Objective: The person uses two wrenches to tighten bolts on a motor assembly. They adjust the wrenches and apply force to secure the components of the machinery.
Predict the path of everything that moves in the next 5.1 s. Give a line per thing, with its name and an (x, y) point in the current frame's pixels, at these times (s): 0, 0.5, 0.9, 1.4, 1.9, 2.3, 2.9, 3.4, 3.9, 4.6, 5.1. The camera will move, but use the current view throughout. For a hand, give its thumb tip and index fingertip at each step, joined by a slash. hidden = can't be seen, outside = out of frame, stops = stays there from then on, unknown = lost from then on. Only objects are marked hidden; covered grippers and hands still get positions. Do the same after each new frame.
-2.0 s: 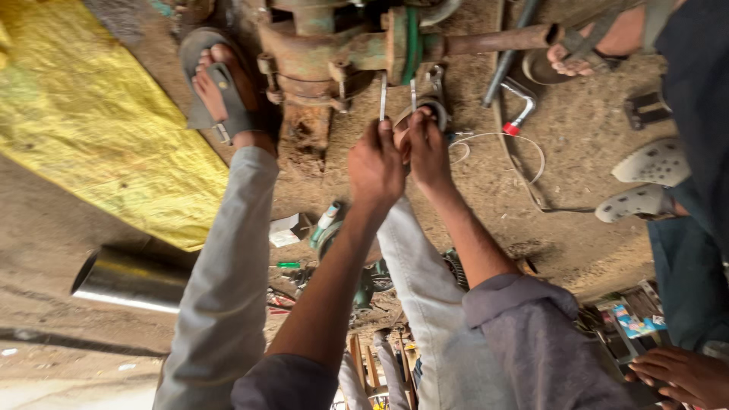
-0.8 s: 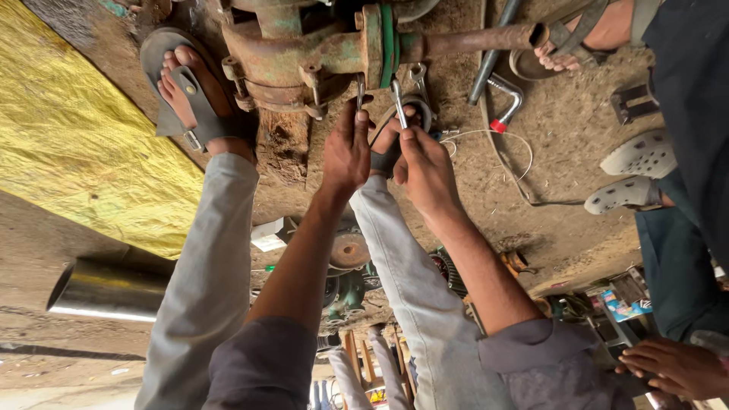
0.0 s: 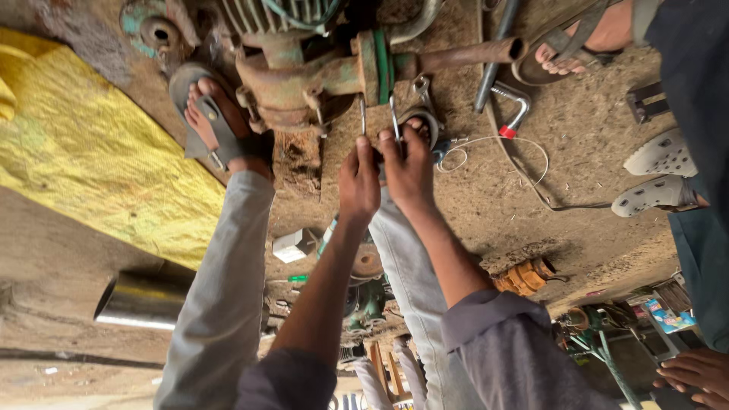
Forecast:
slim steel wrench: (363, 125) (365, 125) (370, 115) (360, 120) (366, 129) (357, 124) (365, 104) (363, 100) (367, 116) stops
shiny open-ended wrench: (395, 125) (393, 128) (398, 118) (389, 124) (394, 128) (385, 122) (395, 106) (398, 105) (395, 119) (415, 111) (403, 121)
left hand: (359, 136)/(381, 159) (359, 133)/(373, 141) (363, 139)/(367, 143) (354, 132)/(365, 134) (358, 129)/(354, 133) (354, 140)/(364, 156) (361, 114)/(372, 144) (361, 112)/(375, 141) (369, 124)/(378, 148) (364, 134)/(375, 152) (365, 123)/(372, 126)
right hand: (386, 135)/(385, 140) (380, 128)/(380, 133) (383, 125)/(380, 135) (371, 124)/(372, 131) (370, 123)/(372, 134) (375, 122)/(384, 133) (380, 115)/(376, 126) (375, 138)/(377, 134) (372, 130)/(368, 137) (405, 126)/(409, 133) (411, 138)/(393, 150)

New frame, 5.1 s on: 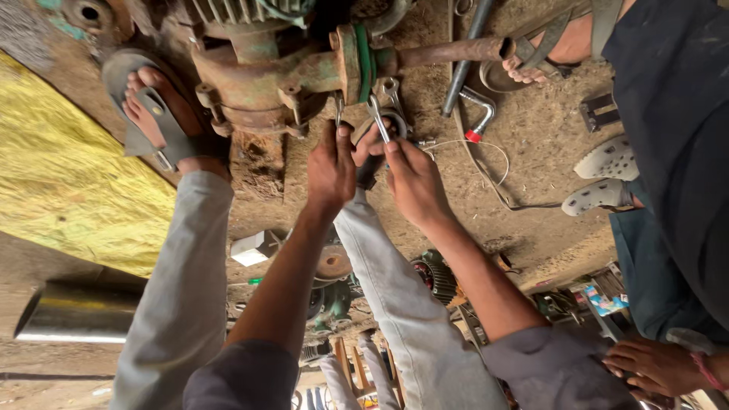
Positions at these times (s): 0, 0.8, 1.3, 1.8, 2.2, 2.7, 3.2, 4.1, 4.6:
slim steel wrench: (338, 117) (337, 113) (333, 116) (323, 147) (337, 111) (337, 111) (333, 116) (342, 118) (341, 117)
shiny open-ended wrench: (382, 126) (365, 117) (361, 118) (345, 147) (363, 116) (400, 137) (381, 123) (371, 113) (373, 119)
left hand: (343, 127)/(349, 129) (338, 122)/(348, 130) (336, 129)/(344, 149) (336, 142)/(342, 180) (336, 128)/(356, 149) (354, 137)/(341, 113) (333, 117)/(324, 108) (347, 133)/(354, 141) (343, 130)/(345, 136)
right hand: (390, 144)/(371, 154) (353, 123)/(351, 140) (343, 125)/(345, 139) (363, 103)/(369, 105) (351, 117)/(354, 122) (391, 151)/(373, 152) (386, 140)/(365, 137) (372, 127)/(364, 126) (363, 121)/(354, 119)

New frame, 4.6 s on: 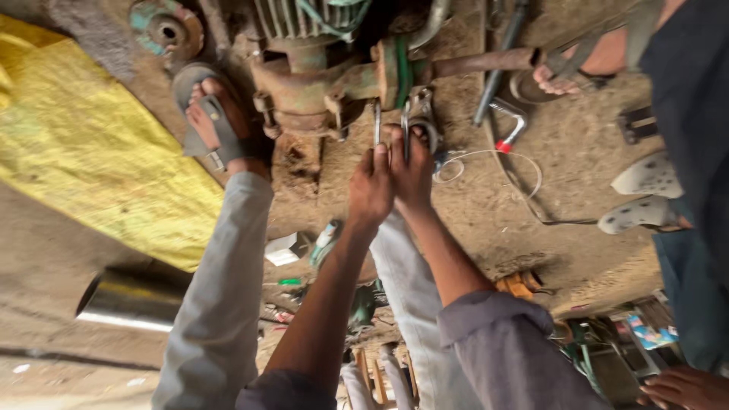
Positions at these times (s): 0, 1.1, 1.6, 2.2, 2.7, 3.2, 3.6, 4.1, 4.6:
slim steel wrench: (377, 132) (374, 134) (376, 130) (374, 141) (365, 148) (369, 140) (372, 143) (372, 140) (378, 142)
left hand: (378, 145)/(380, 150) (375, 153)/(373, 144) (376, 151)/(381, 145) (376, 161)/(383, 155) (365, 170)/(368, 175) (374, 160)/(375, 164) (374, 160)/(378, 158) (376, 158)/(379, 160) (380, 160)/(390, 171)
right hand: (397, 137)/(389, 135) (419, 151)/(408, 137) (413, 140)/(397, 135) (424, 155)/(408, 143) (414, 148)/(398, 139) (411, 150)/(393, 141) (411, 153)/(395, 141) (409, 147)/(392, 143) (408, 137)/(390, 138)

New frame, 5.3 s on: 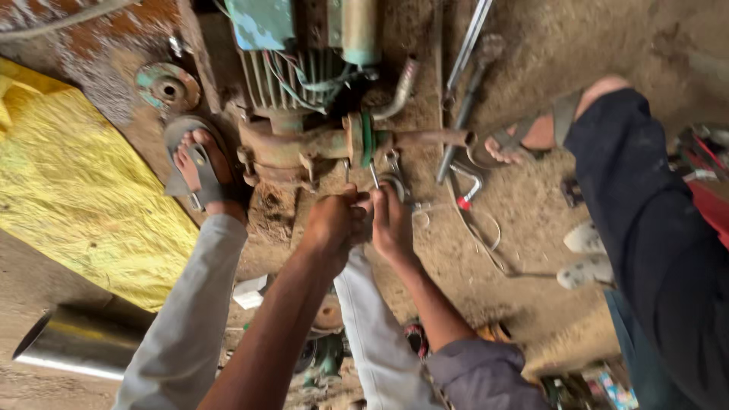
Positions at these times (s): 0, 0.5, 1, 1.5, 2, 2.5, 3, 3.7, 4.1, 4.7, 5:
shiny open-ended wrench: (376, 181) (390, 179) (386, 178) (376, 166) (383, 174) (373, 170) (376, 173) (383, 180) (382, 188) (393, 189) (385, 182)
left hand: (348, 188)/(369, 194) (348, 191)/(357, 194) (348, 191)/(355, 189) (355, 197)/(366, 205) (357, 199)/(366, 209) (354, 197)/(372, 208) (350, 192)/(368, 199) (348, 197)/(351, 190) (351, 199)/(358, 203) (355, 192)/(373, 199) (348, 194)/(355, 190)
right hand: (380, 193)/(373, 197) (398, 193)/(378, 203) (391, 192)/(372, 197) (380, 169)/(368, 177) (388, 186)/(370, 188) (377, 177)/(368, 189) (378, 181)/(365, 189) (386, 188)/(370, 199) (380, 182)/(365, 186) (391, 184)/(378, 190) (387, 192)/(373, 198)

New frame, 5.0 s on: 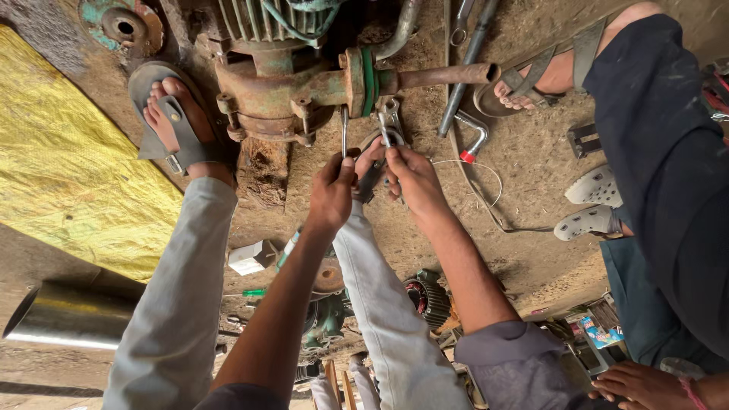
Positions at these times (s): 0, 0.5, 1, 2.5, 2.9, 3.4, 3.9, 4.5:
slim steel wrench: (344, 139) (348, 142) (349, 131) hidden (361, 140) (347, 139) (335, 137) (350, 145)
shiny open-ended wrench: (387, 142) (387, 150) (383, 148) (375, 140) (359, 117) (364, 121) (370, 126) (387, 144)
right hand: (390, 152)/(374, 160) (386, 138)/(368, 147) (382, 143)/(366, 152) (380, 140)/(364, 134) (361, 131)/(348, 127) (319, 116)/(311, 115) (375, 141)/(362, 146) (388, 150)/(372, 155)

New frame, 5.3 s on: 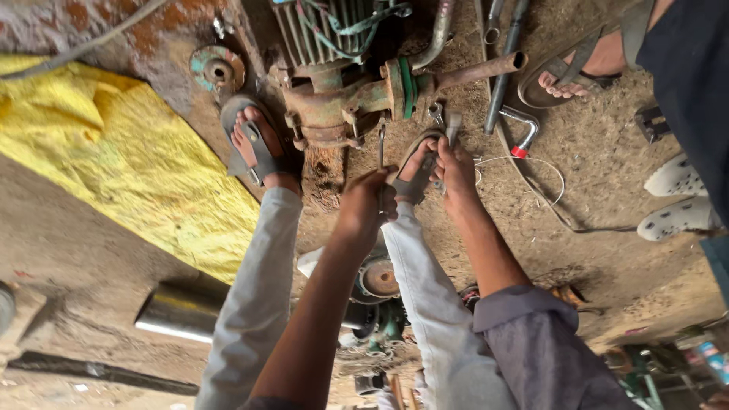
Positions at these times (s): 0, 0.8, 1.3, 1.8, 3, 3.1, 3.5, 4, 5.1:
slim steel wrench: (382, 154) (367, 171) (360, 180) stops
shiny open-ended wrench: (449, 148) (451, 137) (453, 129) (445, 137) (440, 136) (441, 137) (436, 142) (443, 145) (449, 167)
left hand: (380, 179)/(397, 177) (403, 151)/(395, 150) (405, 178)/(396, 173) (391, 139)/(393, 136) (392, 134)/(393, 135) (393, 134)/(393, 136) (392, 136)/(393, 135) (392, 150)/(392, 152) (386, 192)/(389, 198)
right hand: (439, 141)/(430, 147) (433, 125)/(432, 127) (431, 126)/(434, 125) (423, 130)/(426, 130) (423, 128)/(424, 129) (422, 130)/(423, 131) (420, 131)/(423, 133) (429, 133)/(430, 135) (436, 175)/(435, 179)

